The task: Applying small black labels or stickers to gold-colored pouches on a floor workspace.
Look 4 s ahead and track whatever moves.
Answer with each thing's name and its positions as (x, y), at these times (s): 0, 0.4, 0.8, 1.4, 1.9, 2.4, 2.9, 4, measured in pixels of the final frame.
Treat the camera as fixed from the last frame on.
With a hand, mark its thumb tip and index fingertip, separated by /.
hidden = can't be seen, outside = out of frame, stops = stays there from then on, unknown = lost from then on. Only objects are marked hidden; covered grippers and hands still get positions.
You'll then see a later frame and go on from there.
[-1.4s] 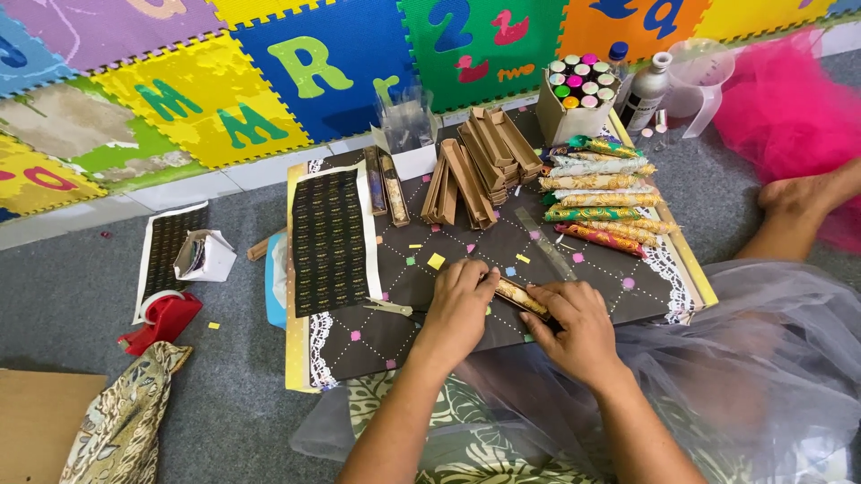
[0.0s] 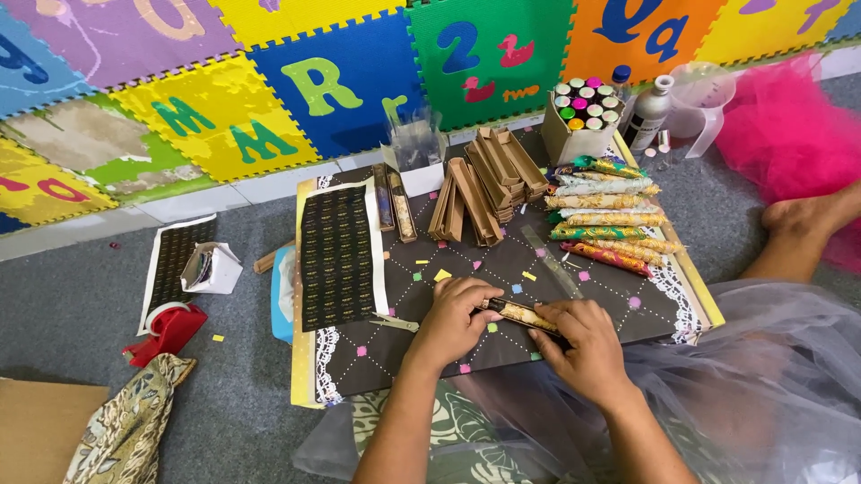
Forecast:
left hand: (497, 313)/(502, 295) (498, 317)/(502, 298) (493, 307)/(503, 303) (495, 308)/(501, 309) (508, 334)/(501, 316) (500, 317)/(501, 318) (501, 320)/(503, 310) (485, 305)/(504, 303)

